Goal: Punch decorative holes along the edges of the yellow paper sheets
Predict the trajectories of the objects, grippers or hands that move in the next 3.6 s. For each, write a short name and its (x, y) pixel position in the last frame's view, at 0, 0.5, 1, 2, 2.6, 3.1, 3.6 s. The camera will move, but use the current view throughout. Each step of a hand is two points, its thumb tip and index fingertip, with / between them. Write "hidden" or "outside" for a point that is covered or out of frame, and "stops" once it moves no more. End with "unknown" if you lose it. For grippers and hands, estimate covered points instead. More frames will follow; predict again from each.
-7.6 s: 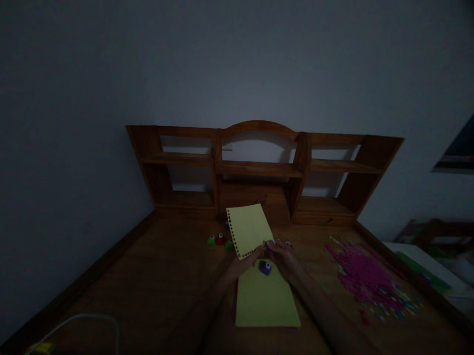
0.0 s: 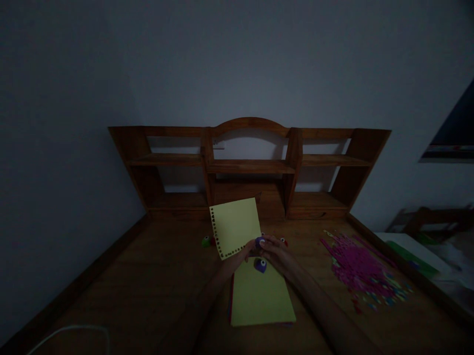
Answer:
purple craft hole punch: (260, 243) (260, 245) (260, 246) (257, 244) (275, 234) (281, 231) (275, 232)
right hand: (262, 244)/(261, 239) (262, 243)/(259, 243) (262, 243)/(259, 245) (258, 248)/(256, 243) (279, 230)/(276, 231) (279, 230)/(280, 230) (271, 234)/(276, 229)

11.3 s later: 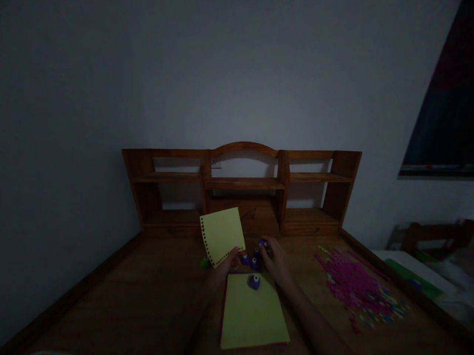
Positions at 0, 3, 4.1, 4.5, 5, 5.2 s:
purple craft hole punch: (263, 246) (258, 254) stops
left hand: (240, 247)/(243, 257) (241, 251)/(239, 253) (245, 256)/(240, 268) (244, 256)/(239, 270) stops
right hand: (264, 246)/(260, 238) (259, 248)/(256, 259) (255, 253)/(255, 262) stops

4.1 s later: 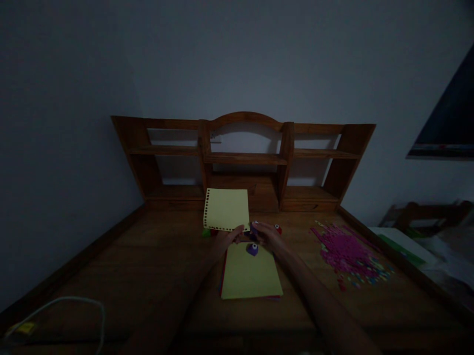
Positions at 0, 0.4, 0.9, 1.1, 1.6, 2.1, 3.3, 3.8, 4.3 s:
yellow paper sheet with punched edges: (227, 209) (227, 209) (227, 209) (227, 209) (235, 207) (235, 208) (239, 210) stops
purple craft hole punch: (254, 228) (254, 227) (254, 227) (254, 227) (253, 232) (251, 235) (251, 238) stops
right hand: (254, 224)/(253, 232) (255, 223)/(254, 230) (255, 224)/(253, 229) (254, 224)/(253, 229) (252, 229)/(255, 238) (251, 231)/(251, 239) stops

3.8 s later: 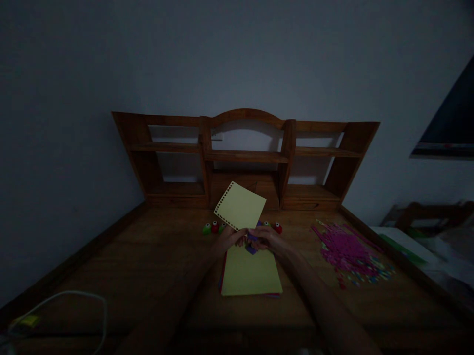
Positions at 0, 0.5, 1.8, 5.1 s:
yellow paper sheet with punched edges: (240, 207) (241, 206) (252, 220) hidden
purple craft hole punch: (252, 237) (251, 237) (251, 230) (251, 226)
left hand: (249, 229)/(245, 234) (249, 229)/(245, 235) (256, 230)/(254, 239) unknown
right hand: (250, 231)/(249, 240) (249, 232)/(248, 237) (249, 230)/(249, 231) (250, 230)/(250, 223)

